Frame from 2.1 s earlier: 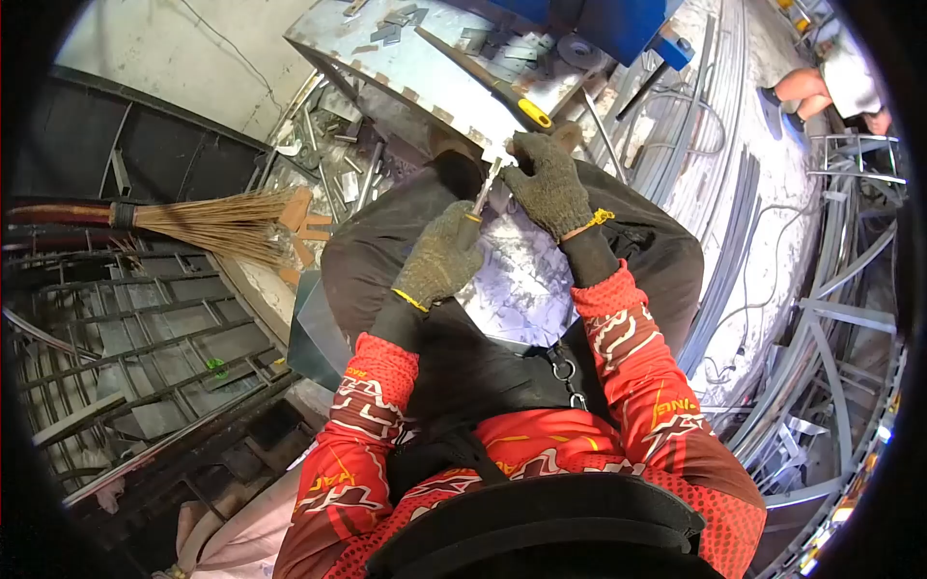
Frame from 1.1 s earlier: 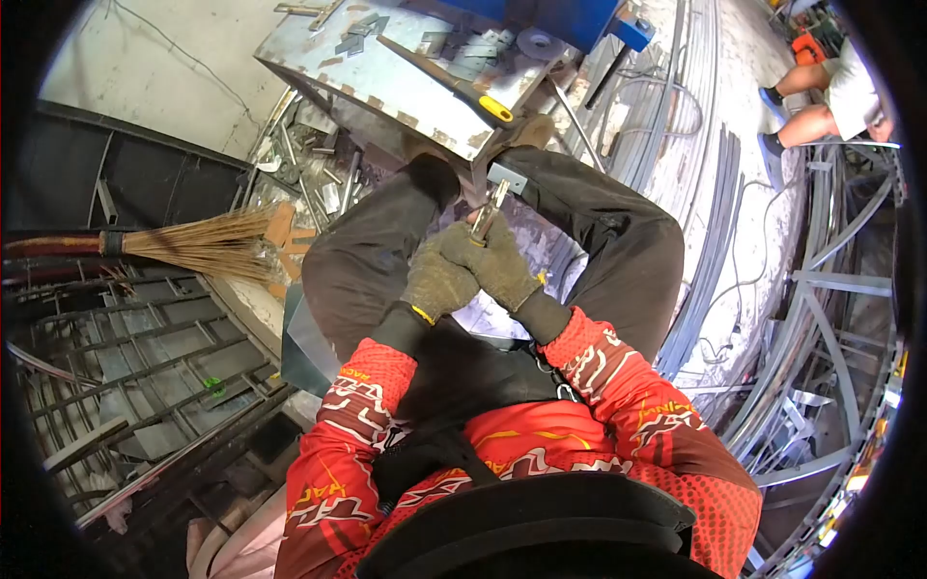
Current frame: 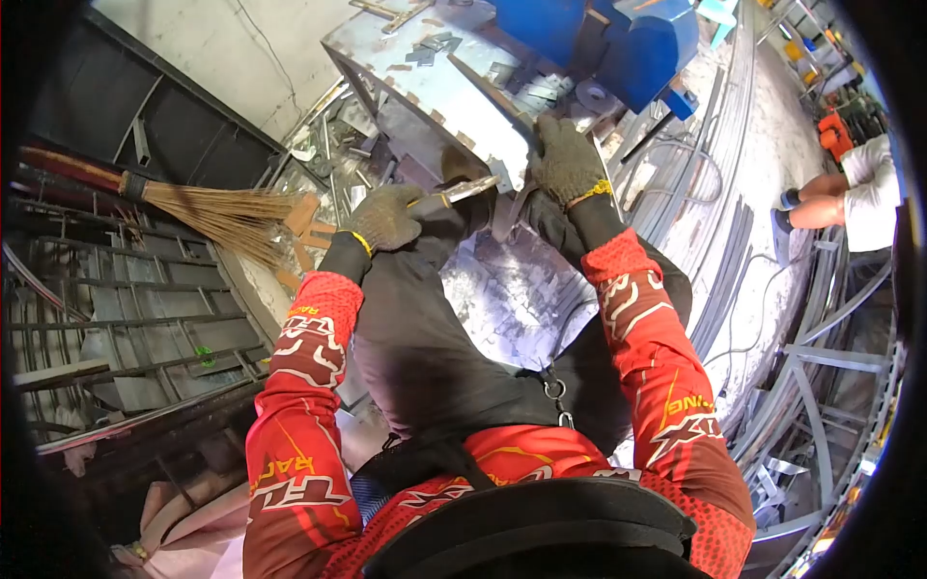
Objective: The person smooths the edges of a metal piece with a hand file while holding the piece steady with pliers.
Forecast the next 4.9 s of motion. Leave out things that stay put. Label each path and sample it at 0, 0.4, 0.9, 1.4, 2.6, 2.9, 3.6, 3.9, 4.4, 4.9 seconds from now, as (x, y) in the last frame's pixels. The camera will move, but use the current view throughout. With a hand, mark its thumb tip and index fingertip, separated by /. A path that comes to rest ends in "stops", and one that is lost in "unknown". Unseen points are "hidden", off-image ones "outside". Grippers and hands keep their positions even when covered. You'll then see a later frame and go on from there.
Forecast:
hand file with black and yellow handle: (504, 106) (546, 182) (537, 208) (494, 165) (502, 172) (523, 221) (506, 187) (526, 225) (527, 221) (524, 200)
small flat metal piece: (500, 177) (502, 188) (504, 186) (504, 186) (501, 197) stops
left hand: (409, 223)/(420, 200) (410, 222)/(423, 201) (415, 220)/(425, 202) (422, 220)/(424, 203) stops
right hand: (533, 152)/(544, 123) (575, 263)/(572, 243) (559, 279)/(575, 234) (510, 212)/(514, 187) (516, 226)/(523, 193) (538, 286)/(545, 251) (527, 247)/(532, 215) (550, 286)/(549, 253) (544, 285)/(547, 255) (541, 266)/(542, 231)

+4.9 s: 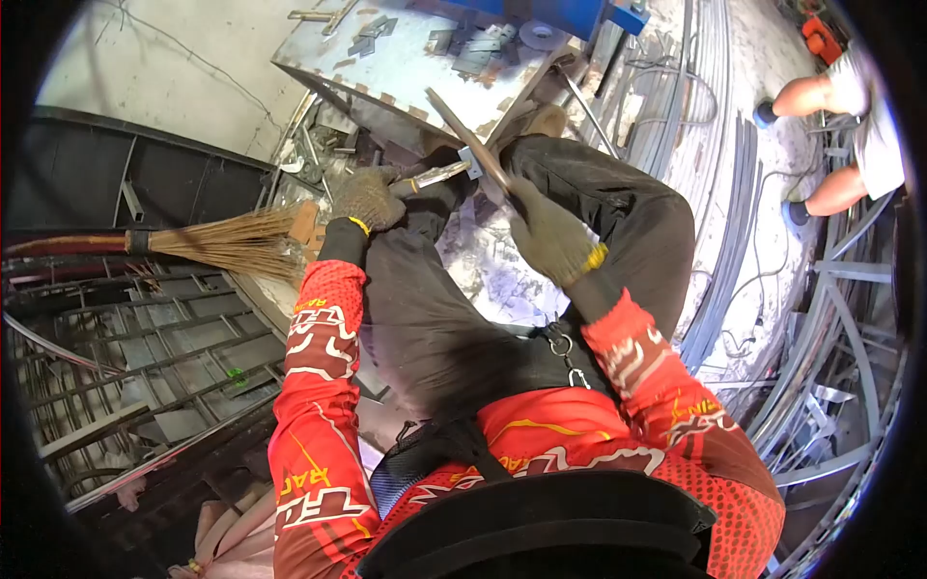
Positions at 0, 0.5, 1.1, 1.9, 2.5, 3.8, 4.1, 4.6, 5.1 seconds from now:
hand file with black and yellow handle: (484, 156) (476, 152) (486, 173) (455, 138) (452, 129) (493, 186) (448, 138) (457, 138) (456, 134)
right hand: (518, 219)/(511, 183) (513, 212)/(510, 180) (522, 234)/(515, 197) (493, 193)/(486, 162) (493, 185)/(488, 156) (527, 242)/(525, 208) (484, 193)/(485, 165) (492, 193)/(487, 161) (493, 189)/(487, 164)

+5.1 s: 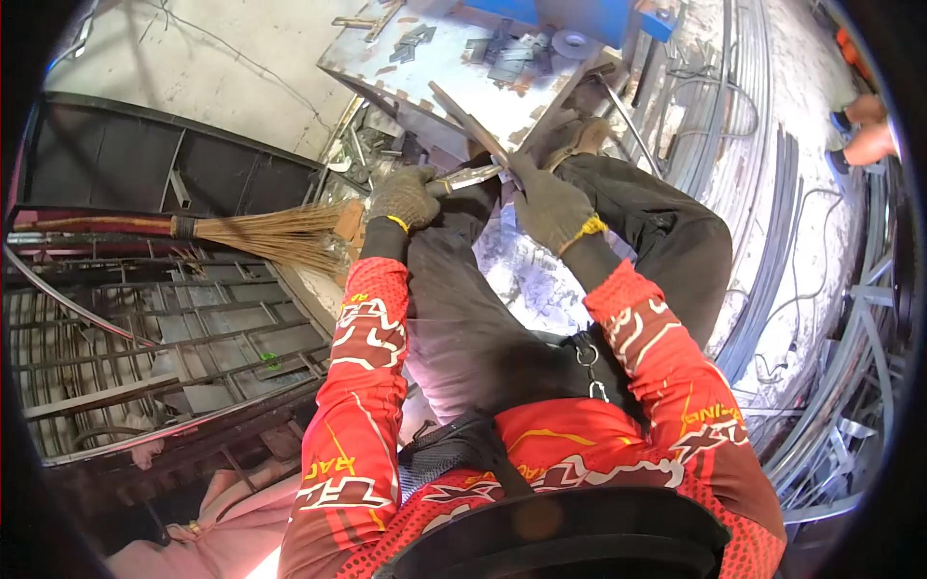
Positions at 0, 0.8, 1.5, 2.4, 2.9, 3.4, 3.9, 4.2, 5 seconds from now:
hand file with black and yellow handle: (488, 140) (527, 191) (602, 167) (574, 157) (565, 155) (603, 89) (607, 138) (587, 146) (511, 166)
locking pliers: (445, 185) (448, 186) (444, 178) (500, 206) (506, 203) (546, 173) (548, 196) (566, 182) (561, 184)
small flat metal piece: (501, 168) (501, 171) (500, 148) (483, 142) (442, 165) (476, 177) (489, 184) (511, 165) (513, 170)
left hand: (431, 199)/(435, 178) (433, 194)/(435, 181) (431, 193)/(432, 179) (513, 203)/(516, 206) (522, 201)/(540, 194) (600, 197)/(579, 153) (581, 187)/(584, 190) (596, 176)/(596, 180) (567, 188)/(578, 195)
right hand: (524, 195)/(518, 170) (554, 249)/(555, 217) (605, 230)/(622, 195) (586, 228)/(597, 195) (555, 243)/(583, 207) (615, 180)/(636, 143) (610, 215)/(632, 189) (592, 224)/(615, 188) (532, 229)/(538, 187)

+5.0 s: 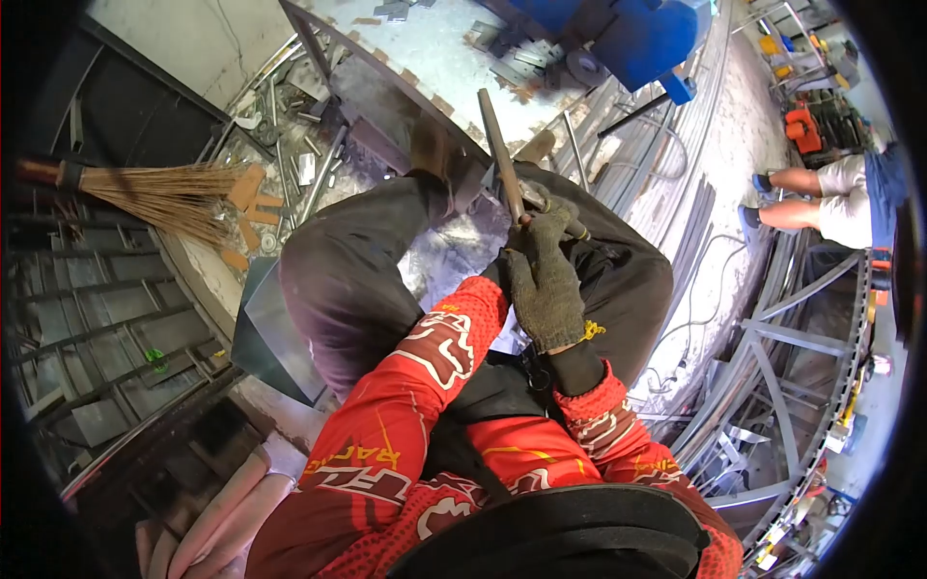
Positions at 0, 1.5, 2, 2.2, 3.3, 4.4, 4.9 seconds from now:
hand file with black and yellow handle: (510, 181) (517, 199) (512, 181) (505, 152) (508, 172) (522, 199) (522, 199)
left hand: (545, 211)/(555, 221) (562, 216)/(571, 225) (565, 214)/(572, 223) (558, 210)/(565, 219) (559, 248)/(553, 250) (578, 218)/(566, 222) (574, 230)/(560, 234)
right hand: (519, 254)/(536, 212) (527, 273)/(541, 241) (521, 252)/(536, 214) (523, 218)/(534, 181) (521, 247)/(535, 217) (527, 269)/(542, 244) (529, 264)/(545, 236)

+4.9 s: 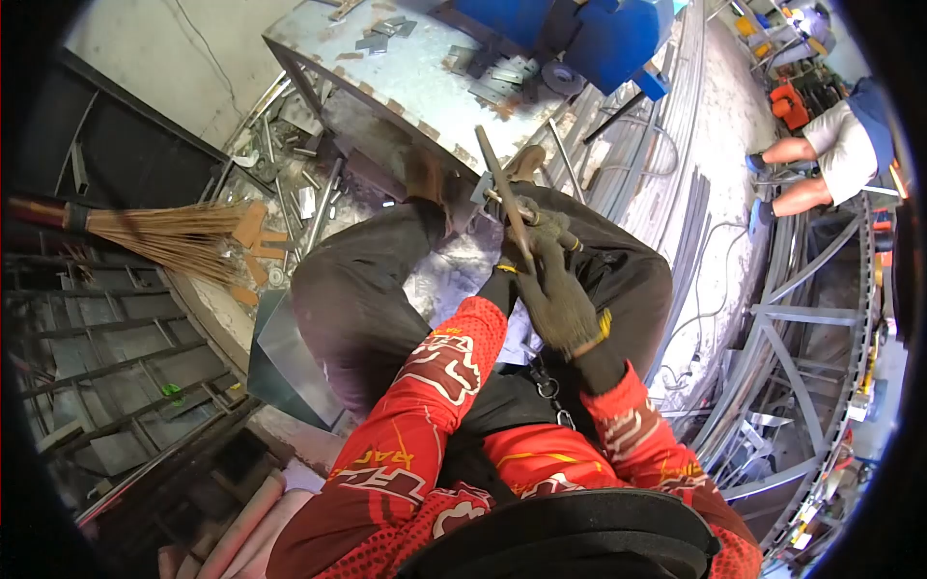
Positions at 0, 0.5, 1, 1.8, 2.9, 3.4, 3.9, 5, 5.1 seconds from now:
hand file with black and yellow handle: (511, 211) (515, 218) (512, 222) (548, 217) (630, 236) (574, 213) (561, 210) (525, 211) (524, 211)
locking pliers: (532, 219) (532, 219) (529, 222) (503, 217) (560, 299) (427, 222) (401, 217) (421, 204) (416, 200)
small flat metal piece: (482, 188) (480, 188) (478, 189) (473, 169) (613, 250) (493, 195) (470, 160) (492, 190) (486, 183)
left hand: (568, 237)/(555, 242) (563, 221)/(548, 226) (569, 224)/(552, 229) (537, 227)/(534, 225) (556, 336)/(557, 276) (423, 249)/(441, 207) (406, 248)/(405, 226) (419, 225)/(419, 205) (411, 232)/(414, 208)
right hand: (524, 273)/(537, 245) (524, 285)/(537, 250) (524, 289)/(535, 259) (550, 297)/(570, 258) (592, 256)/(605, 234) (566, 271)/(577, 241) (552, 272)/(559, 254) (537, 288)/(550, 248) (536, 291)/(548, 248)

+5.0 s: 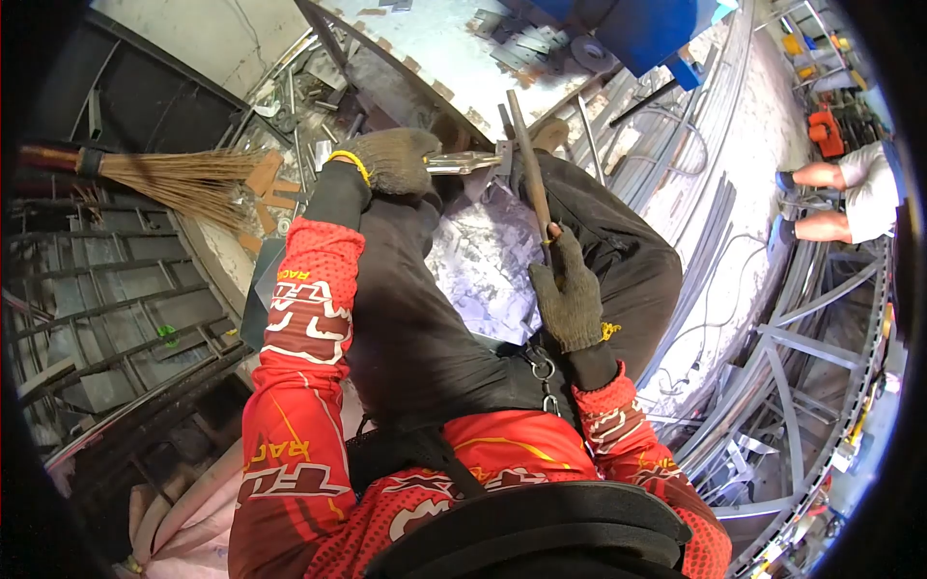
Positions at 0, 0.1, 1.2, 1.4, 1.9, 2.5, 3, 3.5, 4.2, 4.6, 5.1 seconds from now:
hand file with black and yellow handle: (535, 184) (533, 183) (495, 136) (521, 183) (519, 174) (523, 184) (494, 129) (488, 119) (528, 177) (502, 139) (503, 129)
right hand: (537, 267)/(556, 226) (535, 269)/(554, 226) (520, 197)/(526, 158) (538, 259)/(547, 219) (535, 251)/(544, 209) (540, 253)/(547, 217) (516, 198)/(517, 158) (510, 196)/(516, 155) (534, 244)/(546, 210) (518, 208)/(527, 170) (515, 188)/(526, 157)

